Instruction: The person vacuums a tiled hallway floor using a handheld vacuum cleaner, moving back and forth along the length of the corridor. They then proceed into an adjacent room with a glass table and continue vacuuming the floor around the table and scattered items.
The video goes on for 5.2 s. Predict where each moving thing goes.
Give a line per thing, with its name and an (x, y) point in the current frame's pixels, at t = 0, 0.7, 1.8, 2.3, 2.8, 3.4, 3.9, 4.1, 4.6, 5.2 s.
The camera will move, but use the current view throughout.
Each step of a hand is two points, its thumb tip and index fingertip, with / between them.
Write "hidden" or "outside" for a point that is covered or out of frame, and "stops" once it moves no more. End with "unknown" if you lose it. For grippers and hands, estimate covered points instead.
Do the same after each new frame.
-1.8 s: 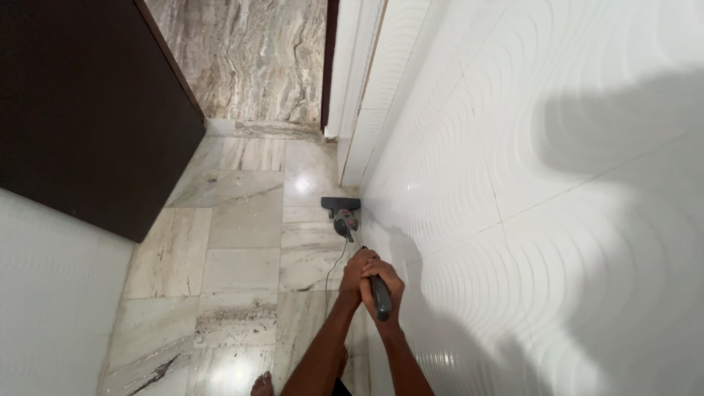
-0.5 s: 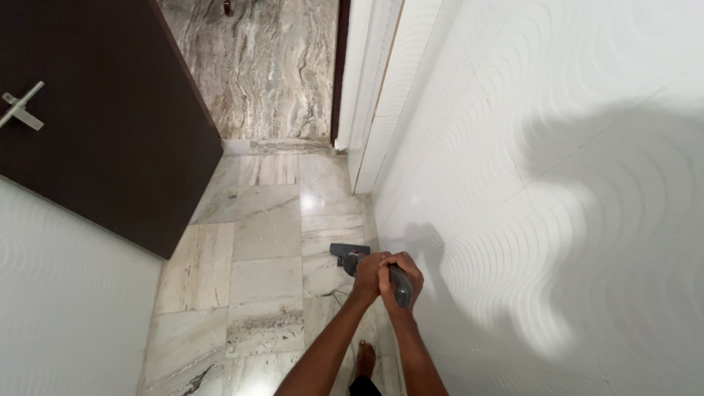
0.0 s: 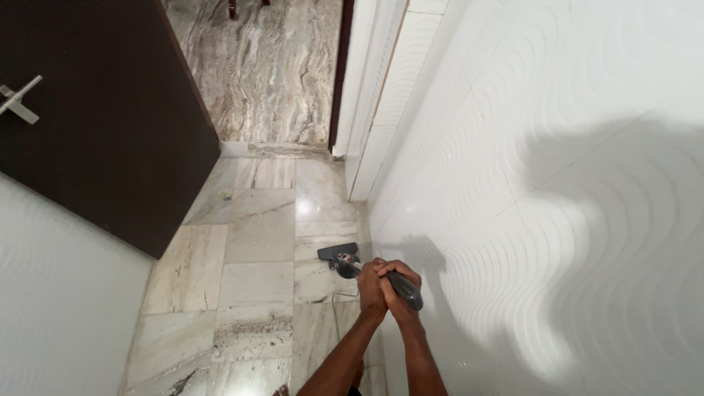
dark grey stick vacuum cleaner: (348, 267) (345, 226) (311, 163) (307, 143) (300, 107) (269, 81) (262, 59) (260, 45) (261, 27) outside
left hand: (380, 266)/(387, 271) (385, 250)/(384, 247) (343, 202)/(344, 187) (342, 180)/(341, 166) (328, 134)/(324, 123) (303, 98)/(302, 92) (298, 78)/(294, 74) (296, 69)/(292, 59) (293, 47)/(290, 46) (277, 17)/(275, 17)
right hand: (384, 279)/(381, 274) (385, 260)/(384, 254) (339, 199)/(338, 191) (335, 173)/(335, 165) (320, 124)/(321, 118) (289, 85)/(289, 82) (274, 51)/(277, 50) (274, 42)/(275, 40) (274, 15)/(274, 15) outside

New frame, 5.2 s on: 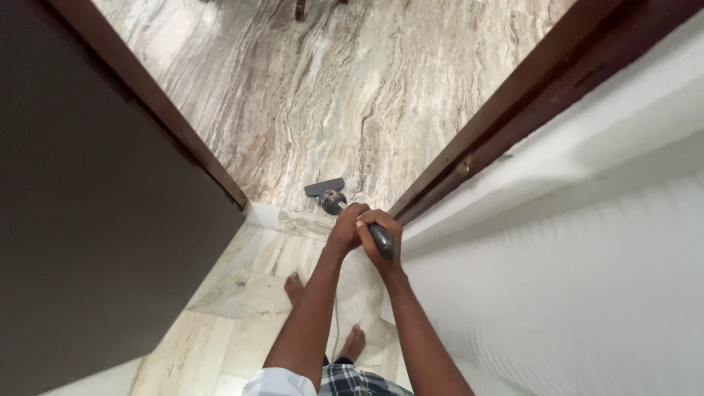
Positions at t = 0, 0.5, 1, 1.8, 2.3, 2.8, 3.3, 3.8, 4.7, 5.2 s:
dark grey stick vacuum cleaner: (333, 202) (320, 122) (334, 84) (333, 35) (319, 22) outside outside outside outside outside
left hand: (372, 221)/(368, 217) (357, 160)/(354, 154) (364, 124)/(360, 120) (356, 82)/(354, 76) (346, 64)/(344, 59) (325, 45)/(325, 44) (314, 31)/(317, 30) (321, 14)/(325, 14) (310, 4)/outside outside
right hand: (361, 223)/(362, 222) (344, 136)/(346, 136) (354, 92)/(356, 92) (350, 45)/(352, 45) (335, 18)/(337, 19) outside outside outside outside outside

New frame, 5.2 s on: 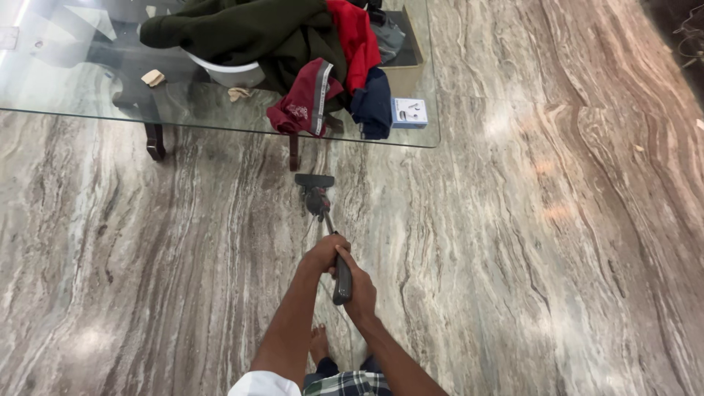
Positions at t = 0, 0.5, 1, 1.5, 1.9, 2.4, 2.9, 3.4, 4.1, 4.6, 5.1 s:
dark grey stick vacuum cleaner: (318, 202) (320, 187) (335, 185) (337, 162) (333, 141) (339, 115) (342, 110) (342, 126) (331, 187) (348, 209) (369, 238)
left hand: (347, 247)/(347, 253) (349, 226)/(352, 226) (344, 206)/(351, 212) (340, 198)/(343, 202) (348, 187)/(350, 185) (359, 160)/(361, 158) (360, 156)/(363, 153) (364, 173)/(366, 169) (365, 214)/(363, 209) (387, 224)/(384, 222) (407, 229)/(404, 224)
right hand: (340, 273)/(338, 244) (345, 240)/(342, 218) (332, 232)/(347, 231) (325, 207)/(335, 205) (339, 187)/(348, 178) (349, 164)/(361, 151) (353, 157)/(364, 145) (352, 168)/(365, 158) (343, 208)/(359, 204) (370, 220)/(382, 217) (396, 224)/(406, 223)

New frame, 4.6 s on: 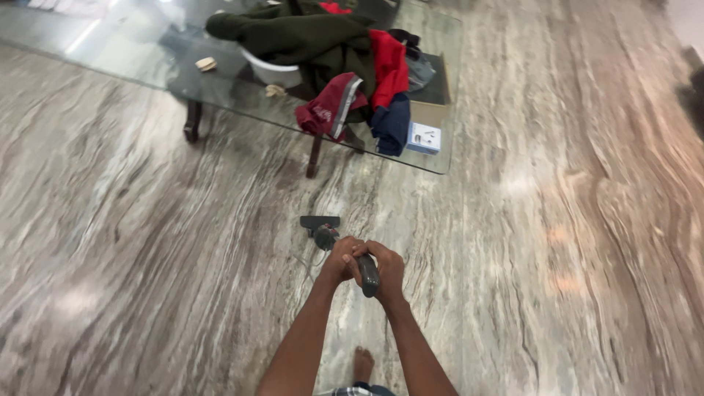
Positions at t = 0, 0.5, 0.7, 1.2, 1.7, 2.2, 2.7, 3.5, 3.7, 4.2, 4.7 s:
dark grey stick vacuum cleaner: (326, 238) (343, 272) (345, 268) (329, 262) (301, 236) (287, 214) (298, 180) (256, 132) (249, 126) (232, 98) (226, 74)
left hand: (365, 258)/(363, 256) (385, 268)/(384, 262) (388, 264)/(383, 261) (384, 265)/(377, 260) (347, 242)/(349, 247) (325, 220)/(326, 225) (339, 200)/(338, 198) (315, 147)/(312, 139) (305, 141)/(304, 138) (282, 115)/(283, 112) (278, 101)/(278, 95)
right hand: (345, 256)/(359, 254) (372, 265)/(383, 264) (377, 266)/(381, 265) (398, 266)/(388, 276) (345, 261)/(339, 261) (318, 232)/(315, 230) (331, 192)/(330, 191) (324, 143)/(318, 141) (314, 134)/(307, 131) (291, 111)/(285, 108) (272, 92)/(270, 94)

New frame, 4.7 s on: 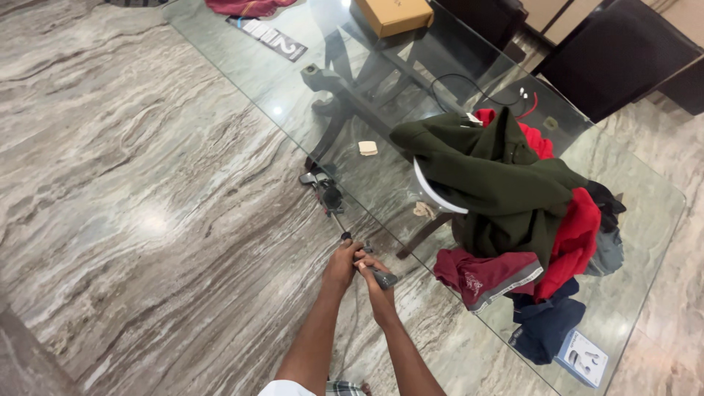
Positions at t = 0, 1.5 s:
dark grey stick vacuum cleaner: (330, 197) (327, 329)
left hand: (361, 255)/(366, 247) (362, 358)/(355, 330)
right hand: (362, 267)/(357, 265) (368, 333)/(368, 350)

